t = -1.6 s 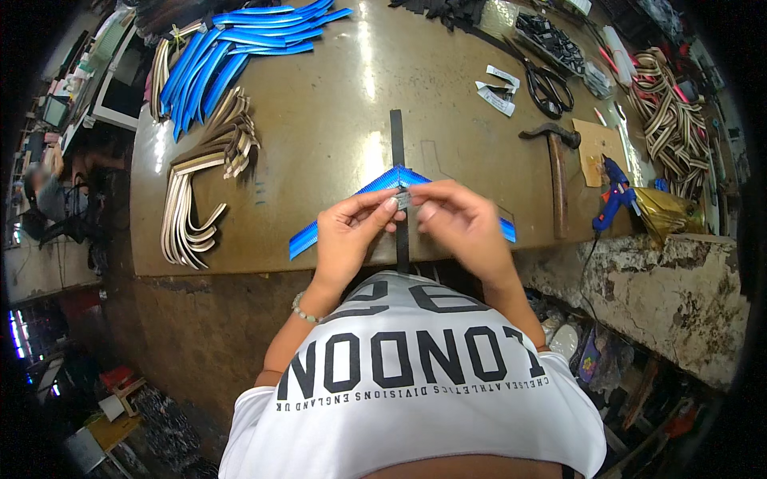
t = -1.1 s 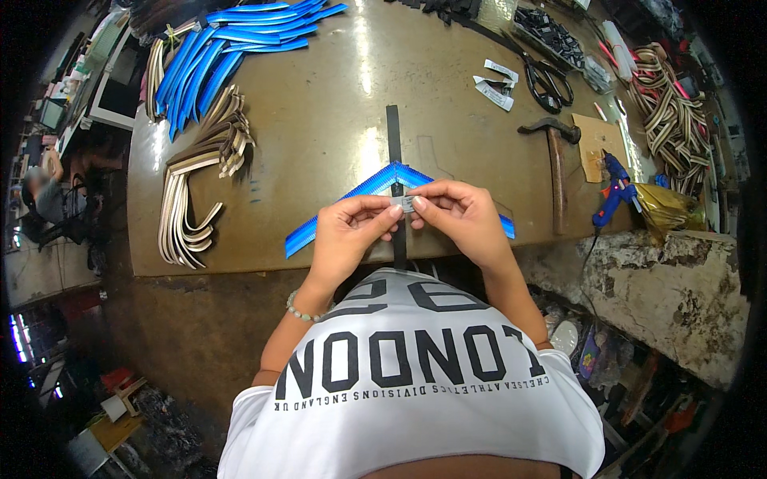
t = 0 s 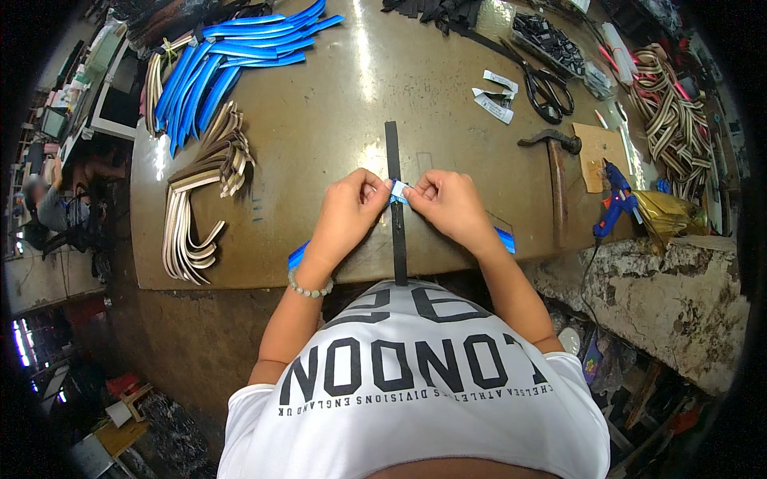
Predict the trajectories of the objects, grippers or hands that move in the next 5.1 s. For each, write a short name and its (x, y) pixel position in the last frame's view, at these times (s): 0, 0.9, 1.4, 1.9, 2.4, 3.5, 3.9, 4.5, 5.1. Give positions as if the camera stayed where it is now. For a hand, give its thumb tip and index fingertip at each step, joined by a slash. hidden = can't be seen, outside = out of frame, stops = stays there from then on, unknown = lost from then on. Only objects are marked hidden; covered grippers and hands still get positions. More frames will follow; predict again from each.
blue V-shaped strap: (397, 189) (397, 195) (402, 193) (401, 192) (407, 196) (388, 198) (407, 197) (399, 206) (395, 201)
black webbing strip: (397, 206) (399, 201) (401, 199) (397, 192) (395, 152) (392, 146) (404, 152) stops
small white printed label: (399, 189) (402, 193) (407, 189) (408, 190) (409, 191) hidden hidden (410, 207) (415, 206)
claw hammer: (556, 176) (556, 176) (556, 176) (556, 176) (556, 176) (437, 201) (567, 176) (542, 173) (539, 173)
left hand: (389, 186)/(374, 190) (395, 218)/(391, 205) (394, 200)/(385, 191) (397, 199)/(392, 187) (404, 199)/(402, 176) (365, 186)/(363, 173) (414, 201)/(398, 187) (416, 202)/(394, 191) (400, 203)/(393, 190)
right hand: (404, 192)/(421, 196) (408, 195)/(424, 198) (412, 193)/(421, 185) (412, 166)/(396, 161) (439, 223)/(417, 204) (439, 220)/(455, 220) (566, 179)/(572, 181) (539, 179)/(556, 181) (539, 178)/(556, 179)

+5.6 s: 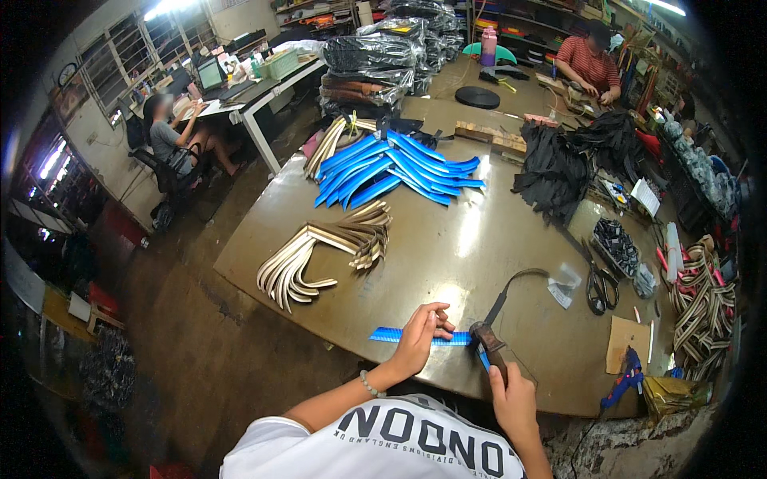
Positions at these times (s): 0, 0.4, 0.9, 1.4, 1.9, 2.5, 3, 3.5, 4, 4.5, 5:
blue V-shaped strap: (469, 339) (475, 339) (475, 338) (484, 348) (468, 211) (314, 168) (324, 184) (400, 81) (394, 142) (404, 151) (404, 151)
black webbing strip: (497, 305) (497, 305) (494, 305) (503, 316) (469, 242) (298, 135) (315, 176) (392, 98) (397, 124) (405, 141) (405, 141)
small white printed label: (480, 344) (483, 344) (483, 344) (493, 355) (474, 215) (310, 164) (325, 181) (404, 77) hidden hidden hidden
claw hammer: (497, 363) (516, 362) (586, 361) (583, 362) (583, 363) (587, 365) (585, 364) (584, 367) (585, 369) (581, 364) (581, 364)
left hand: (432, 314)/(447, 307) (439, 316)/(453, 311) (470, 344)/(472, 329) (482, 347)/(486, 335) (467, 211)/(465, 220) (301, 160)/(303, 163) (316, 178)/(317, 183) (396, 74)/(388, 78) (398, 143)/(388, 126) outside/(574, 475) outside
right hand: (487, 373)/(498, 377) (502, 363)/(511, 371) (582, 362)/(589, 366) (580, 368)/(593, 370) (581, 368)/(594, 369) (584, 367)/(597, 369) (582, 369)/(595, 372) (582, 370)/(595, 374) (583, 371)/(597, 375) (511, 313)/(503, 311) (360, 364)/(373, 367)

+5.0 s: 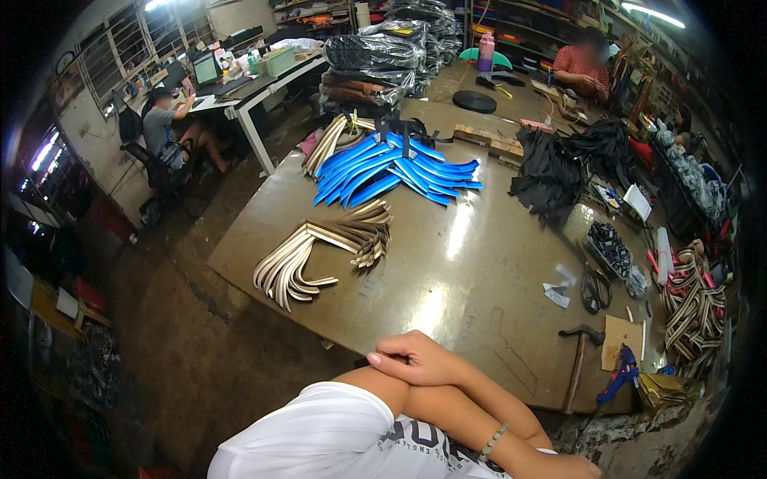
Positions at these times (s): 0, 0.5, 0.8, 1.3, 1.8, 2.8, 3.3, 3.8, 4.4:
black webbing strip: (567, 244) (567, 244) (567, 244) (567, 244) (567, 244) (567, 244) (562, 234) (540, 246) (493, 311)
left hand: outside outside outside outside outside (511, 451)/(527, 445) (534, 228)/(549, 223) (536, 241)/(546, 233) (470, 338)/(470, 325)
right hand: (365, 362)/(377, 366) (377, 358)/(384, 354) (382, 362)/(390, 360) (380, 361)/(392, 359) (423, 348)/(425, 363) (492, 359)/(491, 368) (574, 366)/(587, 364) (578, 349)/(582, 343) (493, 306)/(477, 300)

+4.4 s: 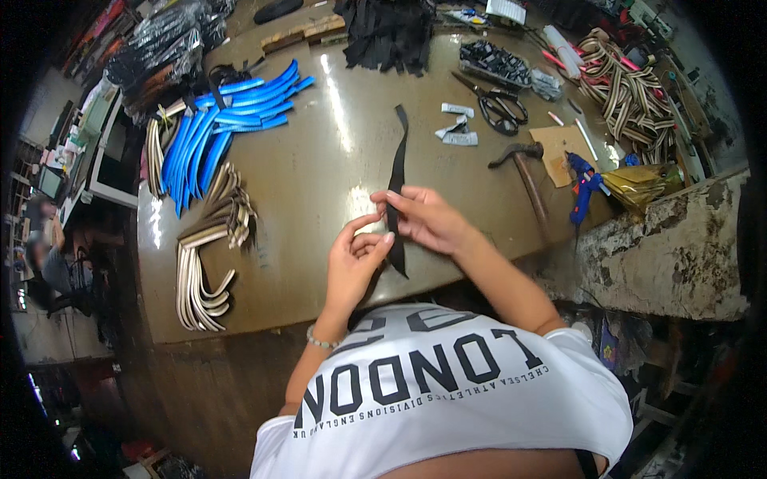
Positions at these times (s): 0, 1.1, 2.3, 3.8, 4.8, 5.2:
black webbing strip: (394, 195) (367, 209) (367, 196) stops
blue hot glue gun: (586, 181) (586, 181) (545, 142) (588, 163) (578, 169) (578, 169)
left hand: (389, 238)/(382, 223) (387, 268)/(382, 245) (391, 289)/(381, 239) (174, 250)/(169, 246) (183, 245)/(170, 250) (180, 248)/(172, 252)
right hand: (389, 191)/(370, 194) (352, 102)/(355, 95) (541, 156)/(551, 146) (584, 174)/(599, 188) (491, 169)/(496, 161) (476, 187)/(484, 172)

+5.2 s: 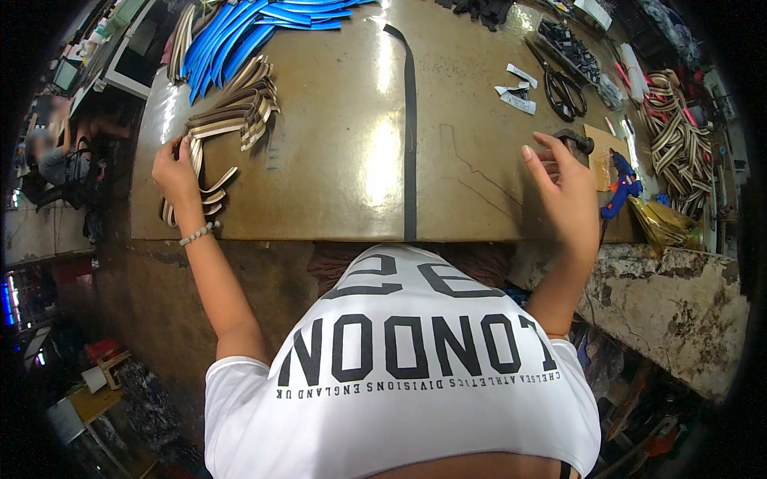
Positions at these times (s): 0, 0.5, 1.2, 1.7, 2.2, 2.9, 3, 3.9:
blue hot glue gun: (626, 182) (626, 182) (626, 182) (626, 182) (628, 174) (461, 111) (461, 121) (625, 182)
brown striped V-shaped strap: (188, 135) (420, 96) (410, 143) stops
left hand: (184, 137)/(174, 141) (391, 107)/(381, 98) (400, 141)/(388, 138) (395, 168)/(412, 144) (392, 158)/(397, 142) (394, 160)/(394, 145) stops
right hand: (527, 153)/(537, 143) (424, 112)/(427, 86) (421, 143)/(420, 134) (428, 163)/(416, 140) (618, 166)/(634, 175) (452, 132)/(471, 104) (453, 143)/(473, 115) (620, 181)/(618, 187)

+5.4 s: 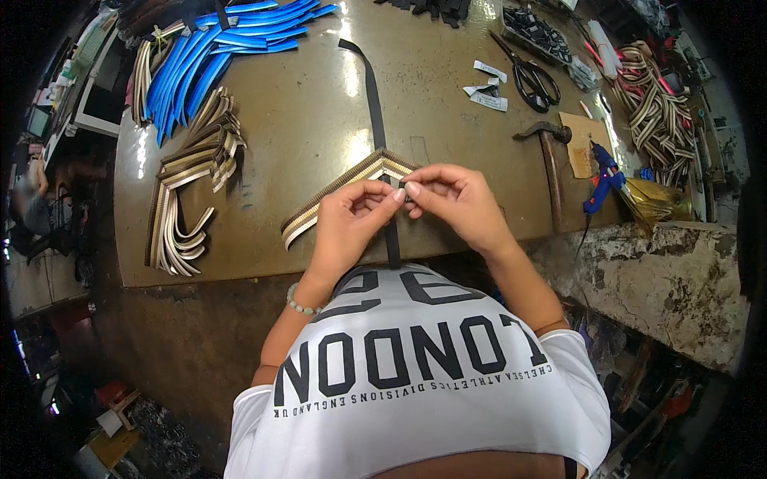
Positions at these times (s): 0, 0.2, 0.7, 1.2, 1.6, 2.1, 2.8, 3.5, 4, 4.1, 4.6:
claw hammer: (551, 168) (551, 168) (551, 168) (551, 168) (551, 168) (551, 168) (551, 168) (551, 168) (552, 164) (535, 161) (449, 180)
small dark label: (404, 190) (408, 173) (393, 171) stops
left hand: (395, 193)/(392, 190) (368, 180)/(363, 167) (377, 262)/(390, 220) (374, 197)/(375, 182) (384, 182)/(369, 170) (389, 181)/(373, 162) (387, 181)/(388, 156) (387, 180)/(388, 155) (381, 174)/(383, 151) (362, 174)/(366, 151) (368, 182)/(363, 166)
right hand: (410, 190)/(400, 180) (414, 173)/(408, 165) (397, 176)/(397, 164) (397, 173)/(397, 160) (394, 178)/(395, 159) (384, 148)/(386, 138) (420, 195)/(406, 176) (418, 198)/(403, 177) (544, 158)/(554, 156) (522, 162)/(520, 167) (439, 188)/(456, 193)

